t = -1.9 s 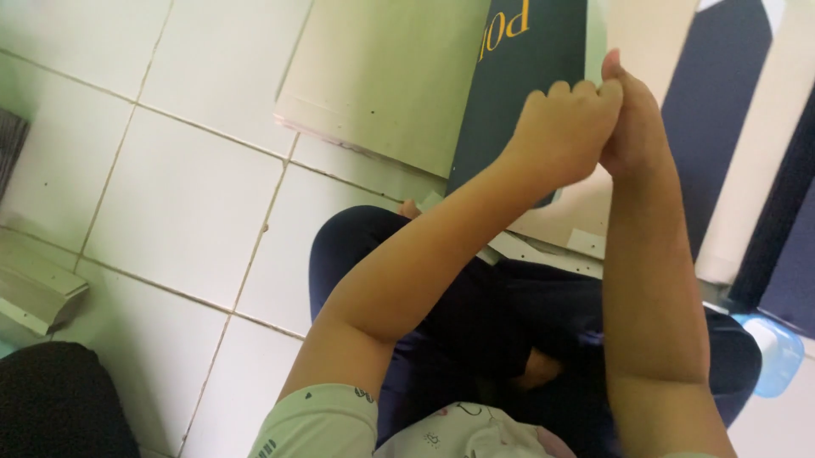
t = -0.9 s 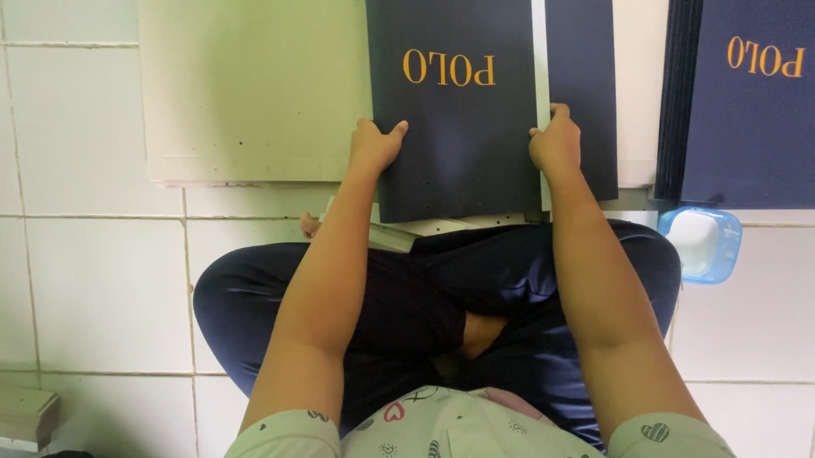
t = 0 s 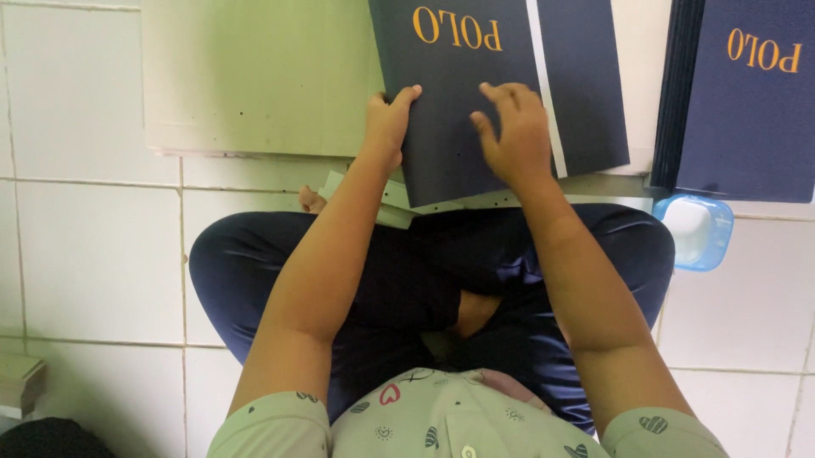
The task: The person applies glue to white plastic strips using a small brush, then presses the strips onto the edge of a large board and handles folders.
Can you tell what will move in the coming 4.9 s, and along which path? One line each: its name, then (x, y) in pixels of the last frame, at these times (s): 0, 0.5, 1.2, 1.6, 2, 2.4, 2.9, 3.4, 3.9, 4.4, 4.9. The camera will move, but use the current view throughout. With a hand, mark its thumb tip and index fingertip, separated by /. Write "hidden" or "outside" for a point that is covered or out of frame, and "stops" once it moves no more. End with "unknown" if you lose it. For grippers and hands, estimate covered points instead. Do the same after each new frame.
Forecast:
navy POLO paper folder: (503, 83) (433, 86) (429, 81) (440, 62) (443, 57) (445, 66) (461, 75) (470, 76) (474, 77) (493, 85) (487, 85)
left hand: (416, 85)/(405, 95) (400, 104)/(377, 125) (498, 147)/(503, 132) (512, 147)/(516, 129) (509, 138)/(515, 138) (503, 134)/(508, 137) (485, 115)/(479, 114) (491, 121)/(488, 120) (411, 104)/(408, 109) (311, 110)/(296, 120) (222, 98)/(220, 115)
right hand: (477, 114)/(487, 85) (448, 196)/(448, 167) (510, 168)/(533, 131) (521, 148)/(528, 142) (520, 135)/(520, 139) (549, 129)/(535, 140) (584, 103)/(552, 118) (547, 114)/(515, 126) (596, 109)/(560, 117) (626, 114)/(591, 108) (629, 122)/(600, 115)

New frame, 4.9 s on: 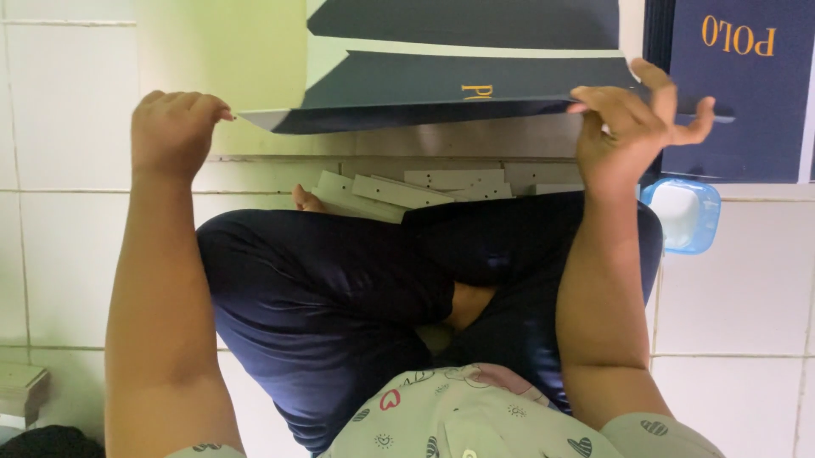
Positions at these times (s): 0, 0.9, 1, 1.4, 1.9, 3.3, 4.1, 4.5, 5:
navy POLO paper folder: (469, 74) (455, 66) (453, 68) (410, 71) (424, 61) (787, 119) (745, 117) (750, 115) (757, 113)
left hand: (218, 99)/(216, 115) (414, 136)/(395, 140) (404, 142)/(383, 140) (346, 144)/(327, 154) (346, 128)/(333, 130) (713, 26)/(713, 15) (689, 61)/(671, 42) (679, 70)/(667, 53) (681, 70)/(669, 54)
right hand: (607, 102)/(579, 96) (421, 207)/(426, 188) (420, 208)/(419, 189) (545, 93)/(562, 75) (578, 84)/(592, 76) outside outside outside outside

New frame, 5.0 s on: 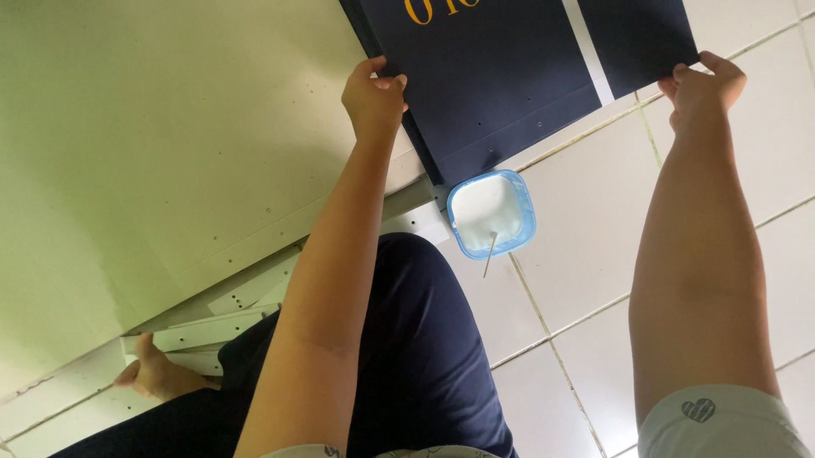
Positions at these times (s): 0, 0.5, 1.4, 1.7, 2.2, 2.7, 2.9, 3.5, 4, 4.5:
large cream paper sheet: (191, 150) (191, 150) (191, 150) (201, 154) (210, 169) (205, 174) (204, 179) (200, 170) (176, 185) (167, 188)
left hand: (400, 78)/(384, 61) (360, 120)/(361, 112) (129, 353)/(121, 336) (189, 308)/(177, 294) (192, 296)/(189, 288) (200, 283)/(202, 284) (213, 292)/(217, 296) (229, 295)/(237, 294) (225, 313)/(233, 314) (217, 330)/(219, 317)
right hand: (678, 78)/(703, 53) (684, 93)/(690, 76) (231, 230)/(228, 205) (256, 288)/(232, 263) (256, 258)/(247, 253) (251, 269)/(250, 268) (262, 281)/(260, 280) (251, 339)/(253, 325) (237, 344)/(238, 334) (234, 337)/(233, 324)

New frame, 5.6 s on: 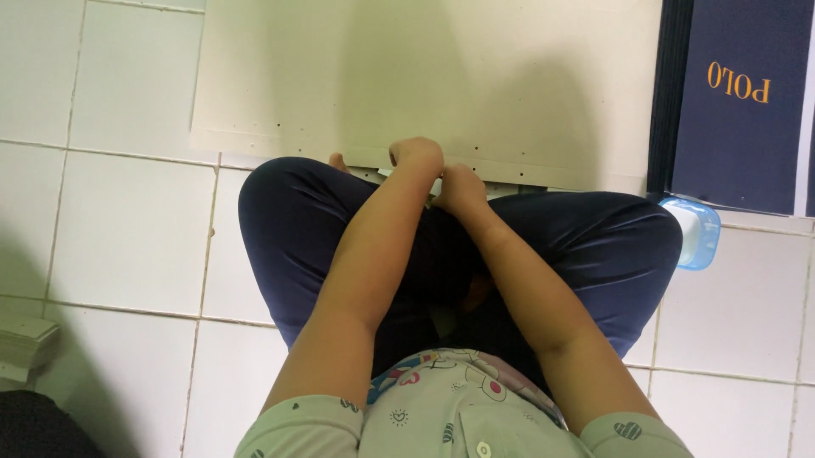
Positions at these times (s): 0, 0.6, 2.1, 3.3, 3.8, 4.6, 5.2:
bunch of white strips: hidden hidden (478, 95) (476, 111) (469, 112) (459, 106) (467, 109)
white strip with holes: hidden hidden hidden (489, 111) (491, 105) (521, 114) (526, 110)
left hand: (426, 170)/(426, 170) (420, 132)/(427, 139) (490, 106)/(483, 101) (484, 119)/(477, 120) (478, 120)/(463, 122) (470, 113)/(451, 117) (477, 115)/(467, 121)
right hand: (434, 197)/(444, 186) (440, 195)/(441, 177) (474, 118)/(474, 115) (490, 127)/(477, 129) (506, 118)/(504, 113) (498, 138)/(499, 136) (473, 129)/(473, 111)

